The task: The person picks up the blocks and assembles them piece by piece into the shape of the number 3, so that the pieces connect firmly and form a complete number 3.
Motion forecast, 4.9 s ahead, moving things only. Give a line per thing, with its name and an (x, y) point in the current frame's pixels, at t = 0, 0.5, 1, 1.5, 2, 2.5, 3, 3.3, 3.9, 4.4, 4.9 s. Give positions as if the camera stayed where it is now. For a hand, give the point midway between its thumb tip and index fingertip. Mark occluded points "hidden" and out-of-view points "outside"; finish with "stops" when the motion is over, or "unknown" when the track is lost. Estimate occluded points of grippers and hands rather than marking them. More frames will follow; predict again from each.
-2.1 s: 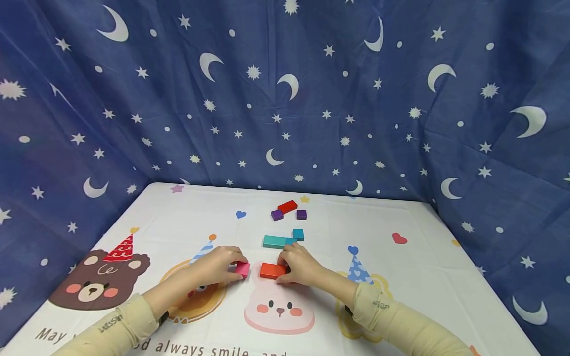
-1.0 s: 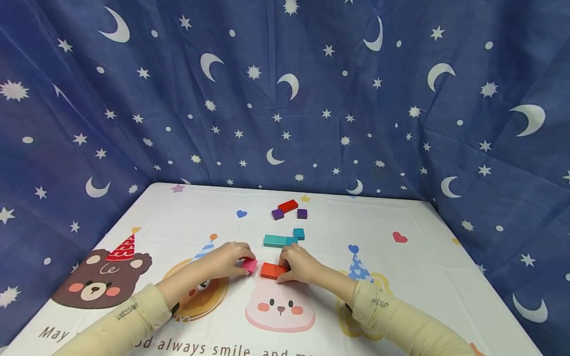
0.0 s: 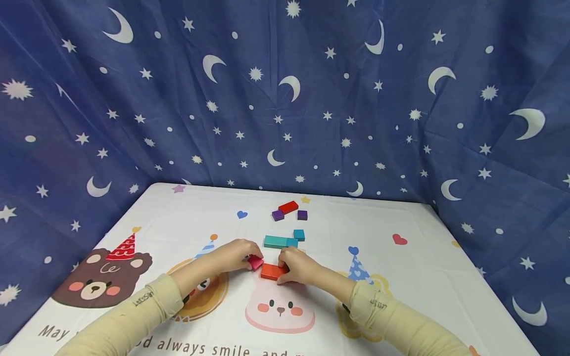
left hand: (256, 263) (258, 264) (258, 265) (258, 265) (258, 266) (258, 266) (258, 267) (257, 268) (260, 267) (260, 260) (264, 249)
right hand: (277, 276) (278, 277) (278, 277) (277, 277) (277, 276) (276, 275) (277, 275) (277, 275) (276, 274) (278, 265) (281, 257)

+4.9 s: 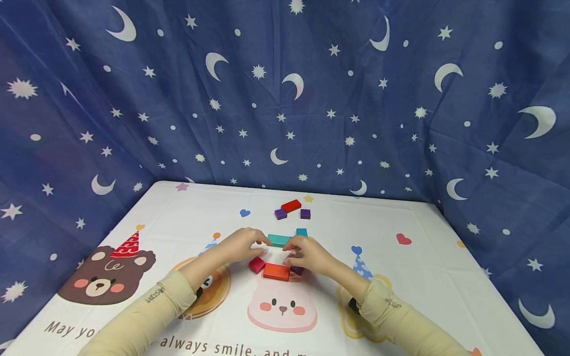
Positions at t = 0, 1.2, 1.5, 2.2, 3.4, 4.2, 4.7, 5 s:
left hand: (266, 248) (271, 238) stops
right hand: (283, 257) (301, 237) (301, 234) (309, 225) (306, 213) (304, 218) (308, 222) (309, 222)

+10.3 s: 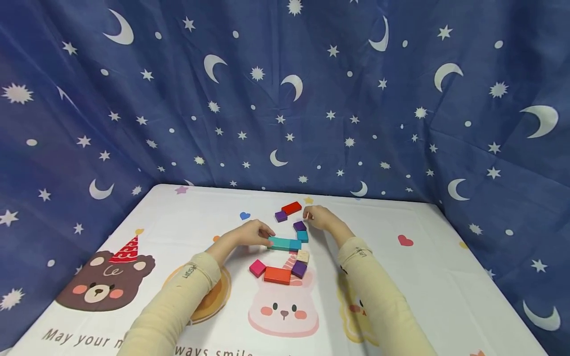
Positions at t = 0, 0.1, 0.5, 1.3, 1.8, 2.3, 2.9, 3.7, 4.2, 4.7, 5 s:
purple square block: (281, 217) (281, 217) (281, 217) (282, 215) (283, 217) (280, 219) (278, 220) (267, 223) (265, 225) (257, 226) (253, 226)
left hand: (272, 240) (272, 238) (274, 224) (282, 217) (280, 216) (279, 220) (276, 223) (270, 224) (268, 226) (259, 228) (255, 227)
right hand: (306, 220) (306, 218) (305, 209) (295, 208) (298, 212) (302, 213) (301, 210) (297, 212) (291, 212) (287, 216) (286, 217)

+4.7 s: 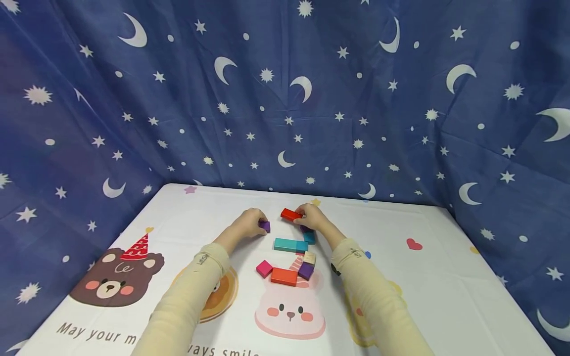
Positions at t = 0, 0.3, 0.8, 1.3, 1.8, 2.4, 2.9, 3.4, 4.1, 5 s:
purple square block: (265, 226) (261, 227) (262, 228) (265, 228) (269, 222) (272, 219) stops
left hand: (266, 228) (262, 228) (263, 230) (267, 230) (270, 224) (272, 221) stops

